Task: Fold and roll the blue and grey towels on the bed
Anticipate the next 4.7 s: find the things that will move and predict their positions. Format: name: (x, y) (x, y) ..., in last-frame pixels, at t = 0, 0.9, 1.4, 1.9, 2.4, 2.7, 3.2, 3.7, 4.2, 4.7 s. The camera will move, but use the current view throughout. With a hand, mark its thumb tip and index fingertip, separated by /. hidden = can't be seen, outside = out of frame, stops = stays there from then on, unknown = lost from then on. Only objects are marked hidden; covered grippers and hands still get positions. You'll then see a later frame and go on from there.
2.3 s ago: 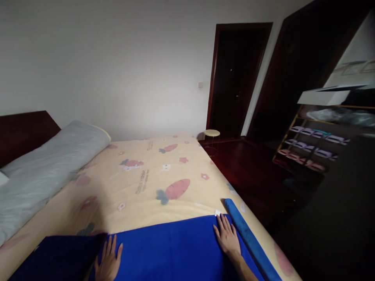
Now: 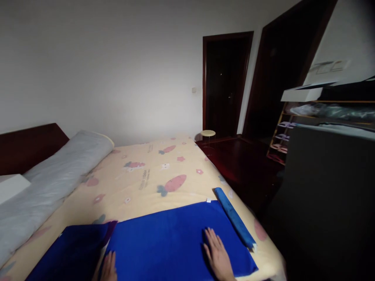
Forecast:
left hand: (117, 266)/(115, 248) (113, 275)/(97, 269) (129, 264)/(125, 250) (172, 260)/(171, 243) (121, 274)/(111, 267) (123, 275)/(115, 265) (123, 277)/(114, 267) (123, 274)/(115, 265) stops
right hand: (204, 244)/(204, 230) (233, 261)/(227, 248) (216, 254)/(216, 239) (190, 258)/(187, 242) (201, 250)/(200, 235) (184, 246)/(182, 232) (211, 214)/(215, 205) (209, 237)/(213, 222) (217, 253)/(220, 238) (216, 253)/(220, 238)

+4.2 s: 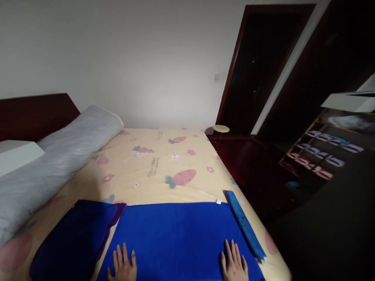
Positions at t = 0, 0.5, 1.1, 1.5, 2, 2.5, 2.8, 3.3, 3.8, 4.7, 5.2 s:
left hand: (130, 253)/(123, 244) (130, 252)/(122, 243) (129, 252)/(122, 244) (122, 259)/(111, 253) (125, 254)/(120, 242) (176, 257)/(175, 240) (130, 263)/(121, 253) (176, 256)/(179, 237) (122, 267)/(121, 248) (141, 263)/(145, 241) (145, 254)/(148, 233)
right hand: (221, 254)/(226, 239) (221, 254)/(225, 239) (222, 255)/(225, 241) (225, 256)/(229, 242) (224, 257)/(227, 241) (192, 261)/(190, 243) (230, 260)/(234, 246) (182, 257)/(179, 240) (232, 258)/(234, 243) (218, 258)/(216, 240) (200, 250)/(195, 232)

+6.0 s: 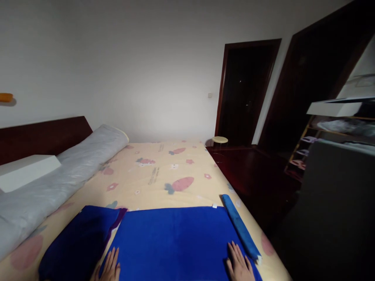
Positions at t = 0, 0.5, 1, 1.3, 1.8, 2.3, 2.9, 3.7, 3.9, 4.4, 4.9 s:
left hand: (115, 266)/(116, 249) (171, 244)/(179, 228) (130, 243)/(133, 230) (169, 233)/(175, 219) (138, 221)/(134, 213) (130, 221)/(129, 214) (168, 228)/(171, 214) (132, 219)/(125, 213) (136, 221)/(133, 212) (160, 226)/(164, 214) (165, 226)/(170, 212)
right hand: (229, 260)/(229, 245) (183, 244)/(178, 230) (211, 237)/(210, 226) (178, 233)/(174, 221) (213, 218)/(215, 209) (214, 218)/(215, 210) (177, 227)/(174, 215) (214, 216)/(223, 211) (212, 216)/(219, 209) (190, 225)/(188, 214) (181, 225)/(177, 213)

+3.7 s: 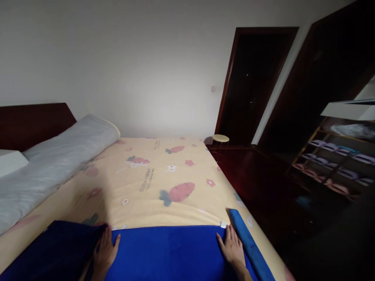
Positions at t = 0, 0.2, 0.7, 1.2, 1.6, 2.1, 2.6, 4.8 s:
left hand: (116, 237)/(108, 228) (121, 242)/(118, 228) (151, 248)/(157, 231) (158, 250)/(165, 230) (122, 244)/(123, 229) (113, 242)/(106, 230) (159, 270)/(170, 245) unknown
right hand: (218, 234)/(228, 226) (217, 235)/(224, 225) (190, 249)/(187, 232) (179, 250)/(174, 232) (219, 241)/(219, 228) (223, 237)/(225, 227) (185, 267)/(180, 246) unknown

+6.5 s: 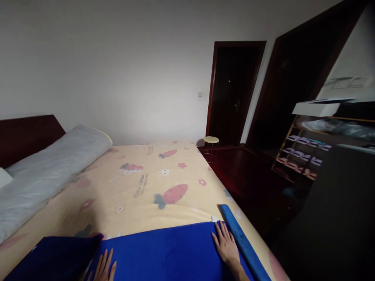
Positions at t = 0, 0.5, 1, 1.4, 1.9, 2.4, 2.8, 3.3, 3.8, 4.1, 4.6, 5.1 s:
bright blue towel with white tag: (169, 261) (169, 261) (169, 261) (170, 266) (169, 264) (181, 260) (160, 254) outside outside outside outside (156, 267)
left hand: (112, 264)/(111, 248) (152, 254)/(155, 238) (167, 231)/(168, 229) (167, 229)/(167, 227) (164, 228)/(168, 228) (135, 199)/(134, 196) (77, 217)/(80, 208) (27, 235)/(32, 223) (17, 229)/(23, 214) (22, 242)/(28, 219) (39, 253)/(33, 243) (71, 258)/(73, 245)
right hand: (211, 234)/(216, 222) (190, 251)/(190, 237) outside/(152, 279) (141, 231)/(141, 222) (150, 244)/(155, 231) (219, 269)/(216, 268) (226, 206)/(217, 187) (235, 222)/(222, 198) (231, 214)/(219, 182) (229, 203)/(218, 179) (220, 205)/(222, 195) (212, 214)/(214, 204)

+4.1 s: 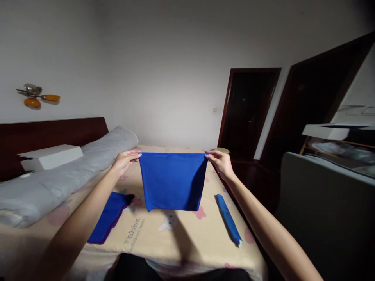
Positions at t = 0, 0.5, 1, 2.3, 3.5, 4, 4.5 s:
bright blue towel with white tag: (173, 181) (173, 187) (173, 190) (176, 214) (177, 220) stops
left hand: (143, 155)/(140, 152) (142, 163)/(139, 161) (144, 174)/(141, 173) (148, 239)/(151, 242) (172, 243)/(173, 228) (165, 245)/(163, 230) (171, 238)/(175, 225)
right hand: (204, 155)/(205, 152) (203, 160)/(207, 160) (202, 171)/(205, 171) (206, 240)/(203, 242) (177, 242)/(178, 230) (191, 250)/(198, 239) (180, 240)/(176, 228)

